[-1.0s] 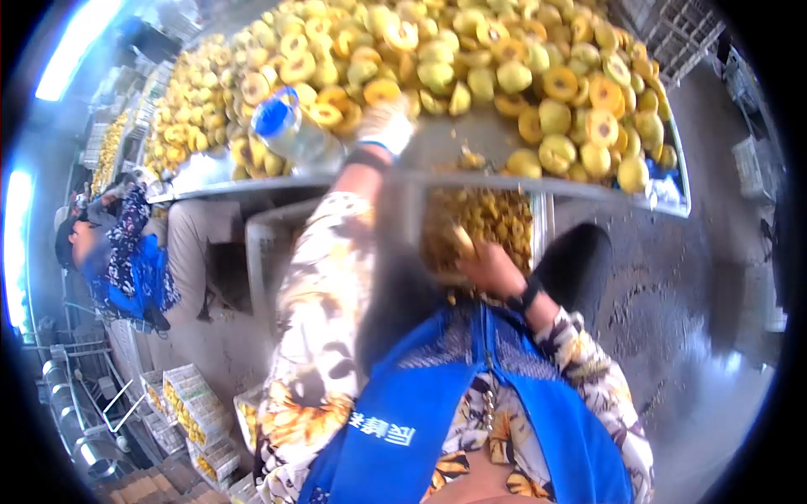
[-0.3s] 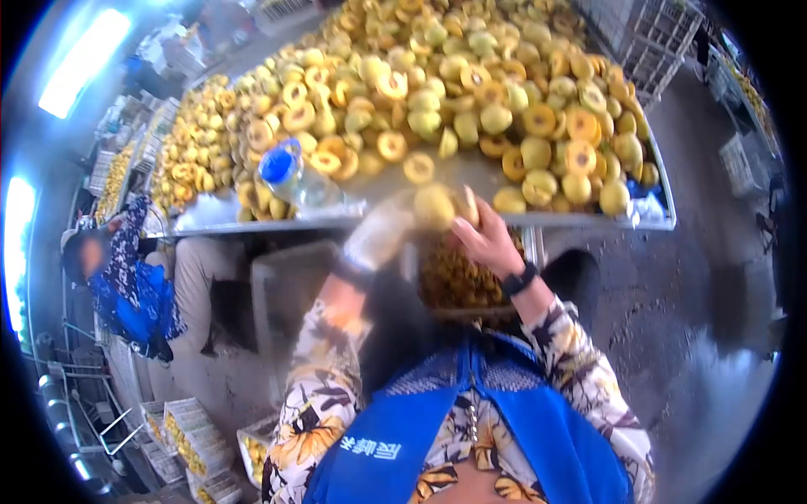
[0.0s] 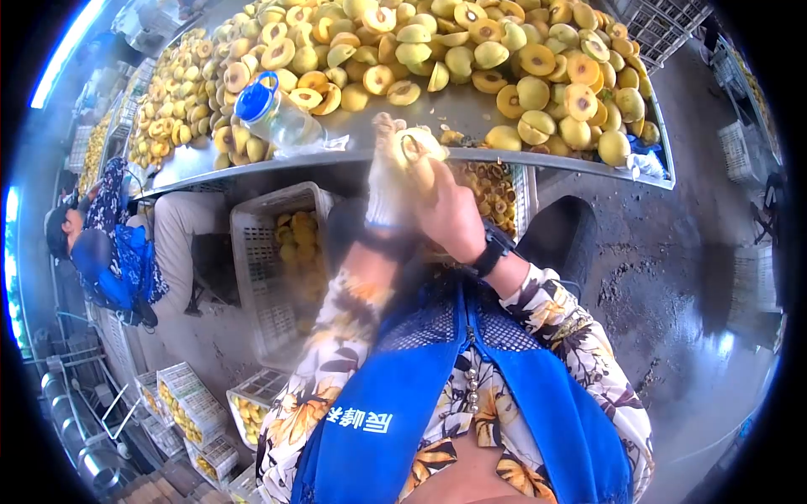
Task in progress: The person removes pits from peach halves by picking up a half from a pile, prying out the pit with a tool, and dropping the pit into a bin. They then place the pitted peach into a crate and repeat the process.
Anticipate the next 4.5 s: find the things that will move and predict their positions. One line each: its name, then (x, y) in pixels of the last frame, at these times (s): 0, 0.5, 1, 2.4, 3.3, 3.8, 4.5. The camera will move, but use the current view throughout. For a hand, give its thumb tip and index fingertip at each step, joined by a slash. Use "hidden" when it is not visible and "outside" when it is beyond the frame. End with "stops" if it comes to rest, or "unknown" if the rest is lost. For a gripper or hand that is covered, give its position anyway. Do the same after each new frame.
wooden-handled pitting tool: (424, 169) (428, 184) hidden (469, 191) (503, 148) (449, 152) (441, 181)
yellow peach half: (415, 149) (407, 170) (407, 176) (359, 147) hidden hidden hidden
yellow peach half: (403, 92) (403, 92) (403, 92) (403, 92) (438, 110) (428, 159) (437, 161)
left hand: (377, 119)/(410, 126) (369, 119)/(415, 142) (403, 121)/(431, 157) (337, 120)/(359, 126) (445, 126)/(440, 102) (395, 142)/(419, 142) (407, 139)/(427, 145)
right hand: (418, 191)/(428, 160) (439, 217)/(446, 195) (438, 226)/(444, 215) (458, 221)/(447, 211) (487, 167)/(484, 170) (433, 170)/(441, 161) (443, 219)/(454, 206)

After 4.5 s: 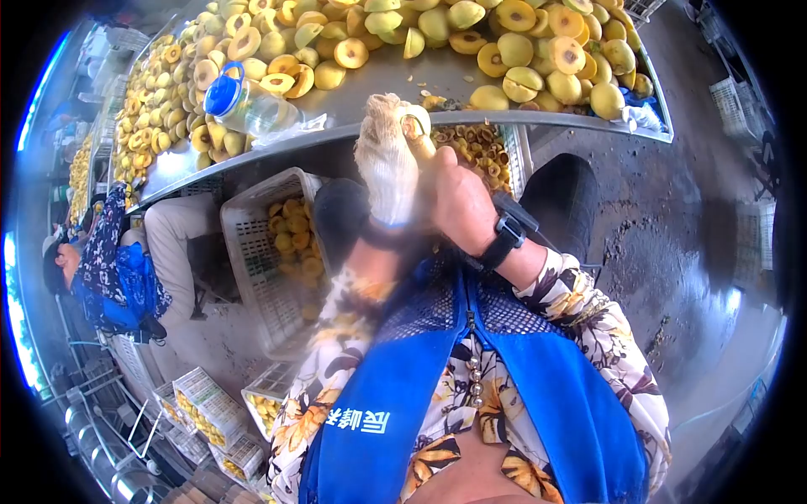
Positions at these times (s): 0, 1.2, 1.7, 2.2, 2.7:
wooden-handled pitting tool: (424, 146) (236, 275) (244, 248) (247, 246) (271, 285)
yellow peach half: (415, 123) (209, 255) (219, 228) (223, 210) (243, 241)
left hand: (379, 105)/(403, 109) (189, 256)/(204, 250) (205, 227)/(213, 220) (203, 204)/(219, 198) (220, 230)/(235, 226)

